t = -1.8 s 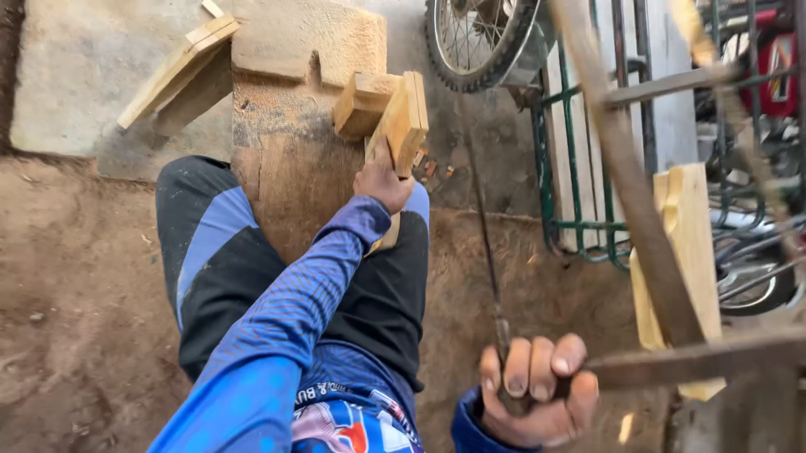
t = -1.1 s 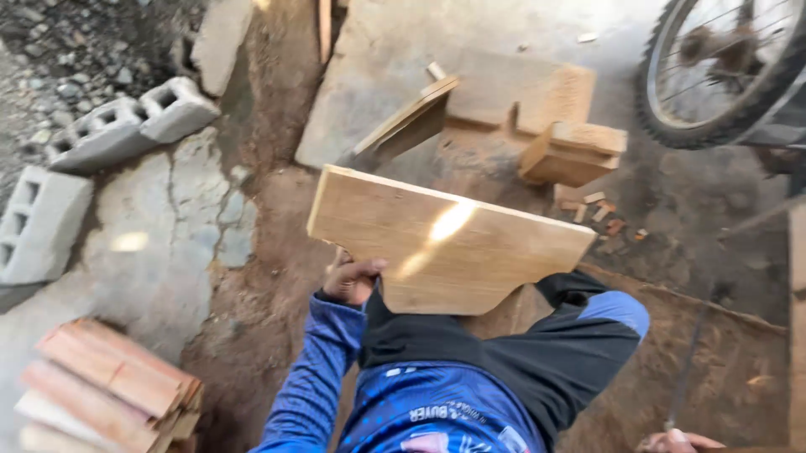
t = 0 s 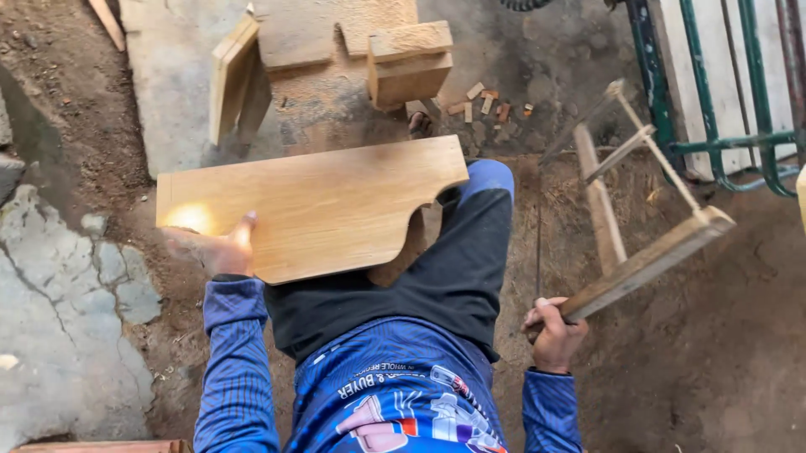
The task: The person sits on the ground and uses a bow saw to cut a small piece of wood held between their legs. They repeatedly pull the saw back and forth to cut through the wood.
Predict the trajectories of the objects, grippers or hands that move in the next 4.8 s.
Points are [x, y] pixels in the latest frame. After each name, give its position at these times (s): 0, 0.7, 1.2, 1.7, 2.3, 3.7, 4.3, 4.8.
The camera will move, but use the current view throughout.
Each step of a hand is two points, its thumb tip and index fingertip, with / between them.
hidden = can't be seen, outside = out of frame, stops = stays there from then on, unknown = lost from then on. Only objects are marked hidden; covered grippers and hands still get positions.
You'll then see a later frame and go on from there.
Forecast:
shaped light wooden board: [315, 208] [297, 199] [350, 224] [222, 251] [493, 183] [410, 116] [404, 113] [405, 112]
wooden frame bow saw: [600, 201] [531, 231] [532, 239] [532, 216] [547, 258] [551, 204] [628, 63] [577, 58]
left hand: [253, 217]/[181, 223] [426, 219]/[430, 131] [399, 225]/[423, 123] [294, 369]/[124, 84] [532, 225]/outside [432, 144]/[388, 51] [418, 134]/[375, 64] [423, 141]/[377, 76]
right hand: [543, 301]/[543, 307] [492, 308]/[493, 315] [478, 316]/[479, 321] [484, 306]/[487, 312] [489, 327]/[491, 333] [505, 308]/[505, 319] [535, 332]/[532, 332] [505, 313]/[499, 303]

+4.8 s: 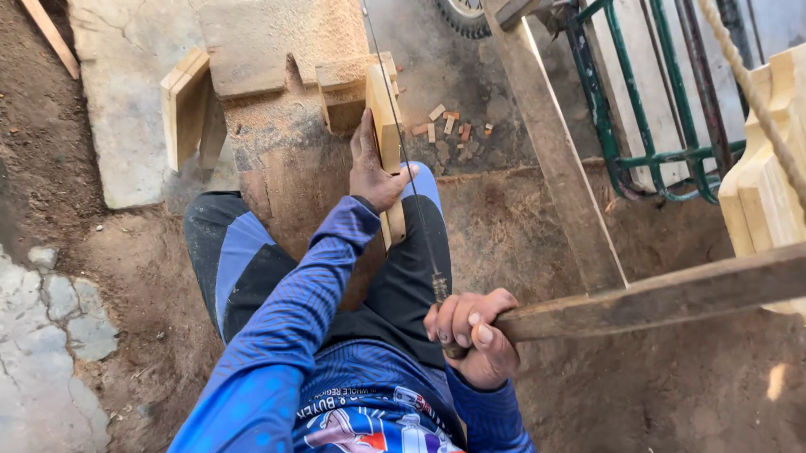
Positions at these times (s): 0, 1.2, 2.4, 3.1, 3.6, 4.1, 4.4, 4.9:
wooden frame bow saw: [535, 94] [539, 150] [512, 88] [527, 143] [500, 50] outside [504, 40] outside
left hand: [404, 165]/[357, 107] [384, 108]/[364, 115] [385, 157]/[354, 117] [400, 183]/[362, 142] stops
right hand: [484, 330]/[479, 321] [521, 412]/[505, 404] [448, 211]/[439, 213] [517, 376]/[494, 379] [475, 244]/[453, 254] [464, 177]/[444, 190] [492, 270]/[472, 280] [470, 209]/[450, 222]

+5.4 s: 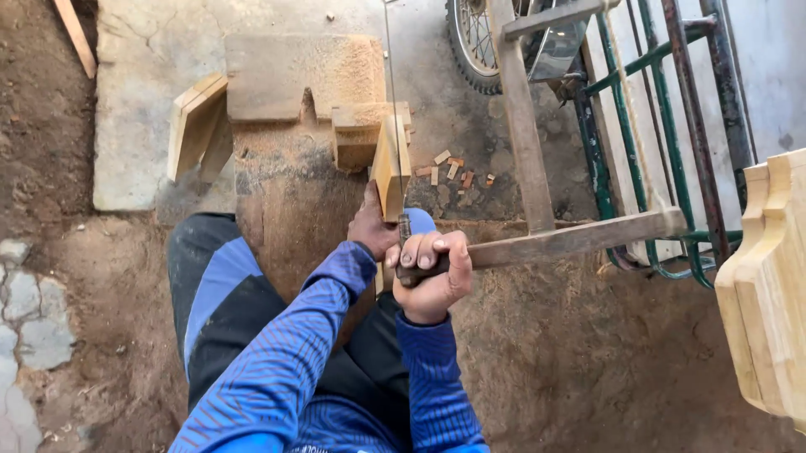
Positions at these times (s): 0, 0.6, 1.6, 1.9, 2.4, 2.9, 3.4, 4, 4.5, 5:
shaped light wooden board: [389, 182] [389, 184] [395, 202] [394, 198] [392, 188] [392, 191] [389, 189] [389, 193] [394, 197] [397, 199]
wooden frame bow saw: [511, 63] [518, 78] [536, 213] [511, 54] [526, 197] [527, 193] [517, 159] [524, 191] [494, 48] [505, 88]
left hand: [405, 222]/[367, 178] [406, 223]/[370, 179] [409, 241]/[368, 194] [407, 235]/[372, 193] [405, 231]/[370, 183] [406, 233]/[369, 187] [401, 234]/[367, 187] [403, 236]/[368, 189] [411, 245]/[371, 181] [412, 242]/[374, 180]
right hand: [464, 257]/[443, 267] [459, 279]/[438, 281] [483, 358]/[462, 374] [467, 255]/[445, 261] [489, 404]/[470, 405] [493, 416]/[471, 421] [487, 383]/[464, 391] [492, 416]/[471, 425] [464, 229]/[442, 240] [471, 265]/[454, 285]

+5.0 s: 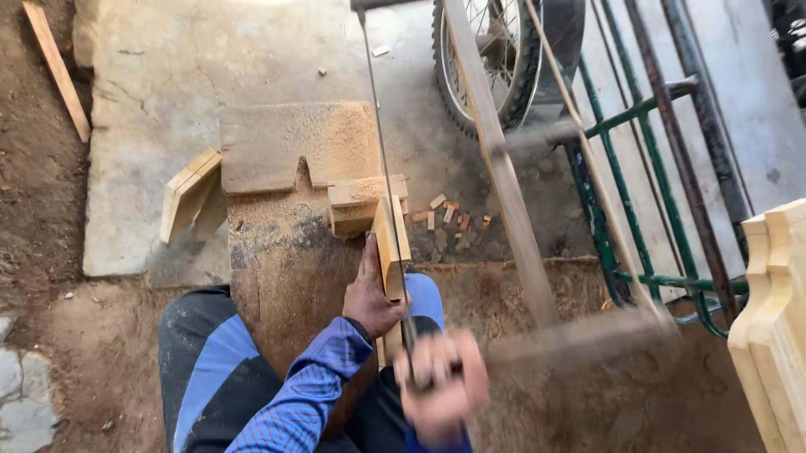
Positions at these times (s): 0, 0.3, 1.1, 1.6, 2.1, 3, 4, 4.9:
shaped light wooden board: [390, 258] [384, 260] [385, 263] [380, 268] [375, 274] stops
wooden frame bow saw: [495, 151] [504, 197] [517, 256] [509, 235] [479, 150] [516, 253] [481, 179] [483, 173]
left hand: [406, 294]/[365, 233] [404, 300]/[361, 237] [400, 295]/[359, 232] [401, 296]/[358, 233] [326, 191]/[310, 178] [341, 164]/[343, 180] stops
right hand: [470, 329]/[454, 352] [490, 420]/[473, 431] outside outside [463, 295]/[439, 310] outside [476, 388]/[451, 402] [450, 337]/[434, 357]

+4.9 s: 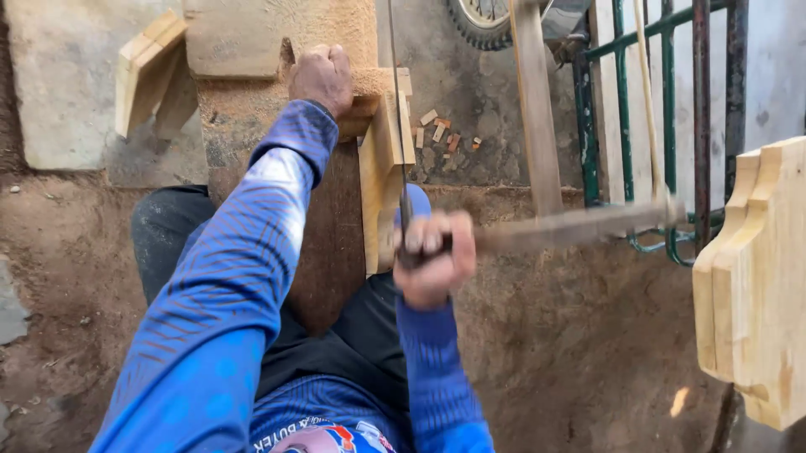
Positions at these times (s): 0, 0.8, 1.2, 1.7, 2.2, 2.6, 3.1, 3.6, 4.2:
shaped light wooden board: [383, 170] [377, 182] [382, 178] [382, 178] [383, 179] [382, 177] [380, 182] [378, 177] [379, 186]
wooden frame bow saw: [531, 57] [529, 75] [530, 135] [535, 106] [544, 108] [536, 219] [528, 235] [530, 212] [525, 177]
left hand: [338, 41]/[340, 66] [386, 227]/[337, 160] [394, 209]/[347, 145] [395, 215]/[353, 143] [391, 218]/[349, 145] stops
right hand: [467, 240]/[448, 260] [466, 219]/[443, 227] [473, 363]/[452, 374] [465, 280]/[442, 298] [456, 242]/[436, 255] [472, 429]/[455, 435] [472, 451]/[452, 445] [472, 436]/[451, 434] [471, 409]/[448, 407]

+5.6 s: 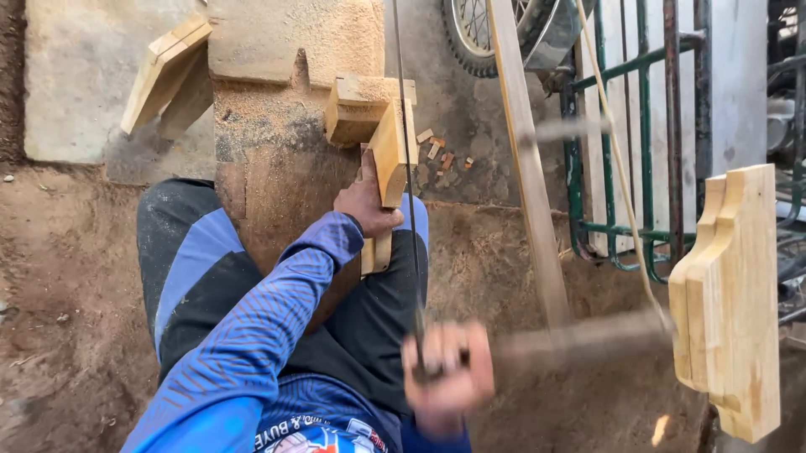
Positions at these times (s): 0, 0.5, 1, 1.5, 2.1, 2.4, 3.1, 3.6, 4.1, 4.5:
wooden frame bow saw: [524, 138] [527, 175] [515, 97] [505, 46] [495, 33] [491, 36] [517, 139] [520, 185] [518, 186] [475, 50]
left hand: [395, 214]/[357, 144] [395, 216]/[358, 147] [397, 215]/[355, 144] [398, 216]/[359, 148] [399, 208]/[363, 163] [405, 205]/[366, 162] [393, 213]/[359, 143] [398, 218]/[360, 148] stops
right hand: [484, 338]/[464, 352] [493, 377]/[472, 391] [481, 281]/[460, 304] [474, 212]/[453, 236] [457, 202]/[440, 223] [435, 207]/[444, 201] [489, 352]/[461, 369] [501, 408]/[469, 417] [501, 418]/[470, 428] [477, 215]/[445, 234]

